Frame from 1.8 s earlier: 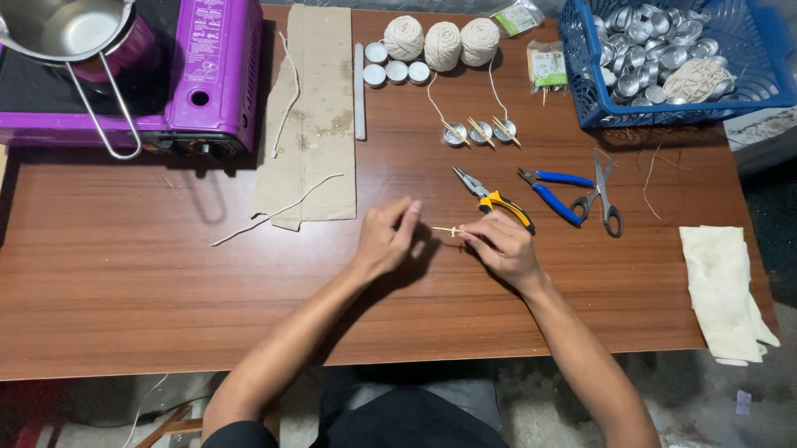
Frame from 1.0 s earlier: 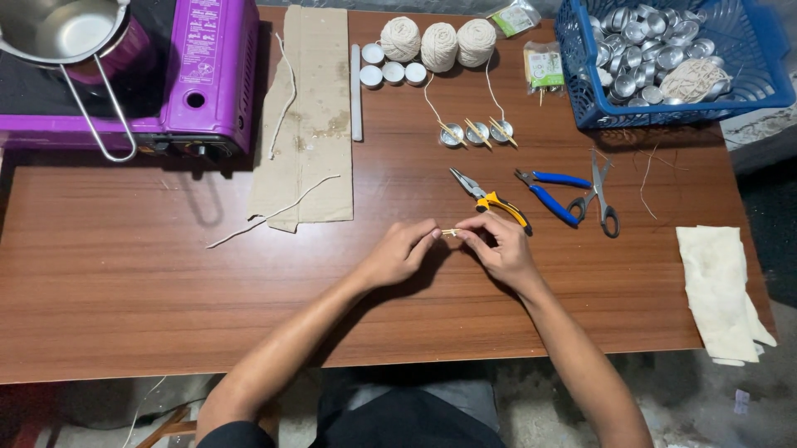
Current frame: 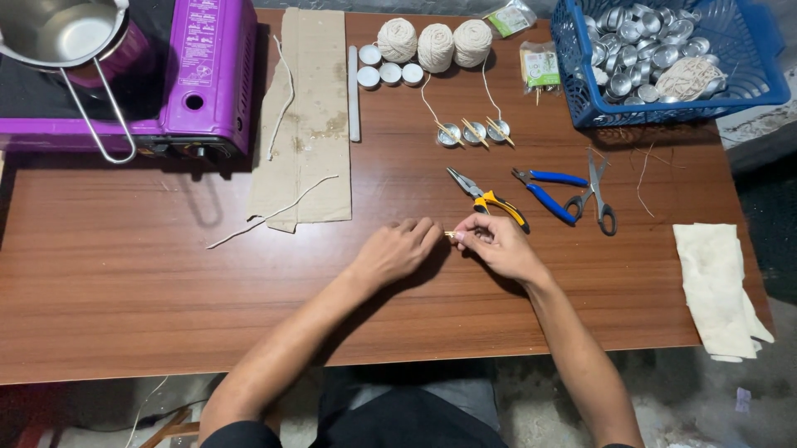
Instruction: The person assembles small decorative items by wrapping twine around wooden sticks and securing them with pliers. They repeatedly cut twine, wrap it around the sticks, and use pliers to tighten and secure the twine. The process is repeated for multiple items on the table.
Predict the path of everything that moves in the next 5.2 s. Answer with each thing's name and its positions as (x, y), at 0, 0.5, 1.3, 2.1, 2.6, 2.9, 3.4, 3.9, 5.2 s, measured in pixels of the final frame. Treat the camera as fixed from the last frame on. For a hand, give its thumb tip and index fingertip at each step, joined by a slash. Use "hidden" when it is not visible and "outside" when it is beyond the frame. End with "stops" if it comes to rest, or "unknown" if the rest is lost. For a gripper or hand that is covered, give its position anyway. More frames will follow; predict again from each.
small tied bundle of wooden sticks: (450, 234) (446, 236) (442, 211) (441, 210) (444, 215) (443, 216) (441, 218) (441, 218) (431, 221)
yellow and black needle-nose pliers: (482, 198) (482, 198) (492, 196) (471, 253) (465, 249) (465, 249) (463, 252) (463, 252) (522, 214)
left hand: (428, 241)/(429, 238) (431, 241)/(429, 245) (430, 219)/(431, 229) (427, 221)/(427, 236) (432, 225)/(430, 241) (431, 224)/(430, 240) (430, 223)/(430, 240) (432, 225)/(431, 241) (424, 222)/(422, 241)
right hand: (457, 237)/(453, 236) (452, 239)/(448, 236) (493, 210)/(508, 210) (486, 259)/(490, 287) (474, 259)/(479, 290) (479, 257)/(477, 290) (481, 257)/(460, 274) (479, 255)/(465, 285) (517, 230)/(523, 250)

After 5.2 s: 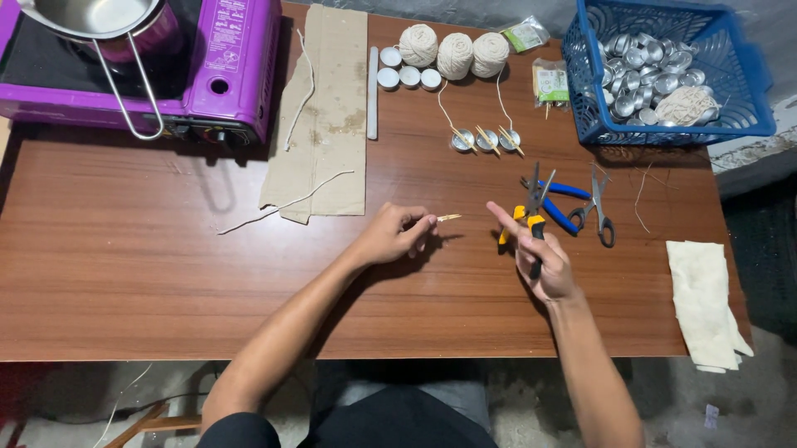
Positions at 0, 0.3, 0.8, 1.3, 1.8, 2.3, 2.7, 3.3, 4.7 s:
small tied bundle of wooden sticks: (442, 218) (441, 216) (436, 221) (434, 213) (433, 210) (429, 204) (428, 203) (423, 199) (450, 229)
yellow and black needle-nose pliers: (532, 215) (540, 196) (506, 220) (501, 218) (526, 205) (576, 196) (559, 202) (548, 205) (516, 224)
left hand: (434, 218)/(431, 237) (432, 216)/(429, 236) (428, 218)/(422, 237) (423, 211)/(422, 232) (422, 209)/(421, 228) (419, 204)/(418, 222) (416, 202)/(417, 222) (412, 200)/(413, 219) (442, 228)/(436, 246)
right hand: (525, 231)/(529, 251) (517, 214)/(522, 240) (488, 238)/(507, 225) (491, 230)/(505, 212) (509, 217)/(527, 215) (555, 195)/(563, 211) (527, 212)/(548, 217) (529, 216)/(549, 217) (530, 231)/(516, 201)

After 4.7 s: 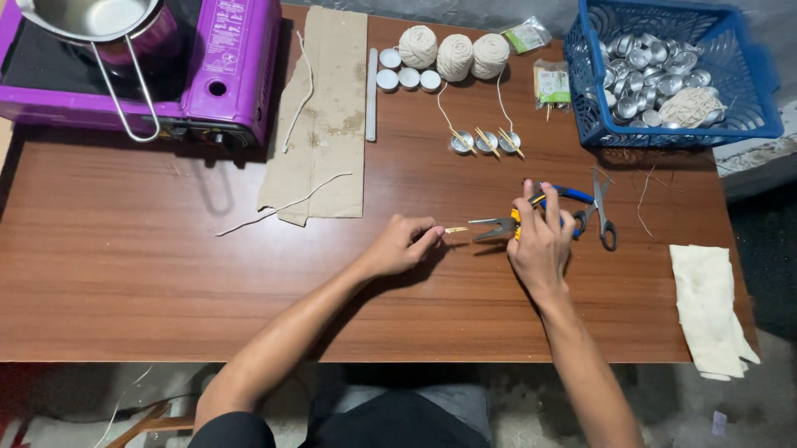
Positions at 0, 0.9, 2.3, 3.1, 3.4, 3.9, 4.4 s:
yellow and black needle-nose pliers: (516, 225) (504, 228) (496, 230) stops
right hand: (530, 233)/(516, 203) (519, 230)/(505, 206) (508, 231)/(497, 213) (512, 233)/(500, 222) (515, 229)/(504, 226) (508, 227)/(503, 211) (510, 225)/(500, 214)

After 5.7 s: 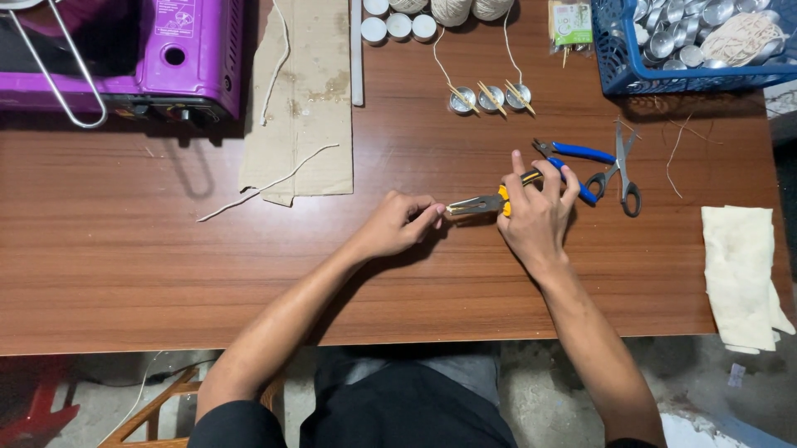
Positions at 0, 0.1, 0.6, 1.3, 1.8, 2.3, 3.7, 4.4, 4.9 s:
small tied bundle of wooden sticks: (451, 210) (452, 210) (451, 210) (453, 209) (454, 209) (453, 202) (448, 186) stops
yellow and black needle-nose pliers: (502, 200) (503, 202) (505, 200) (507, 198) (506, 199) (506, 189) (502, 173) stops
left hand: (444, 207)/(438, 229) (443, 207)/(438, 230) (443, 208)/(438, 230) (444, 209)/(440, 230) (444, 209)/(440, 230) (442, 200)/(437, 224) (437, 183)/(432, 207) (438, 188)/(433, 212) (438, 190)/(433, 215)
right hand: (521, 197)/(507, 186) (520, 199)/(508, 185) (524, 199)/(510, 187) (523, 192)/(510, 183) (522, 193)/(513, 187) (518, 192)/(515, 178) (512, 180)/(507, 162) stops

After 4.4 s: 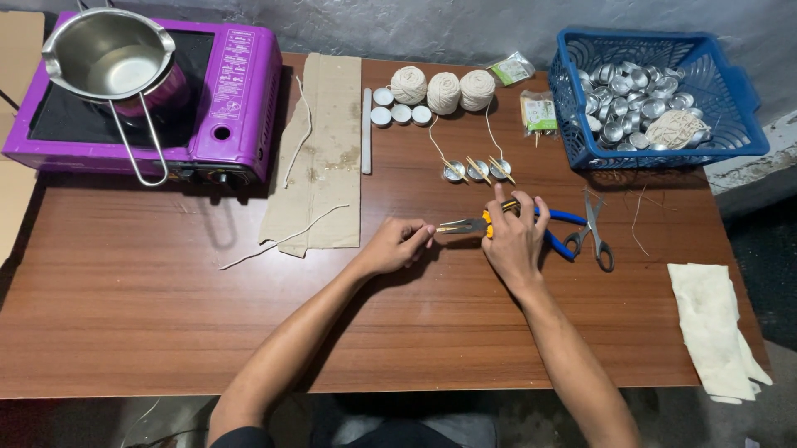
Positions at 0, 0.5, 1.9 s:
yellow and black needle-nose pliers: (487, 224) (487, 225) (591, 206)
right hand: (499, 226)/(490, 212) (497, 228)/(490, 214) (590, 216)/(593, 209)

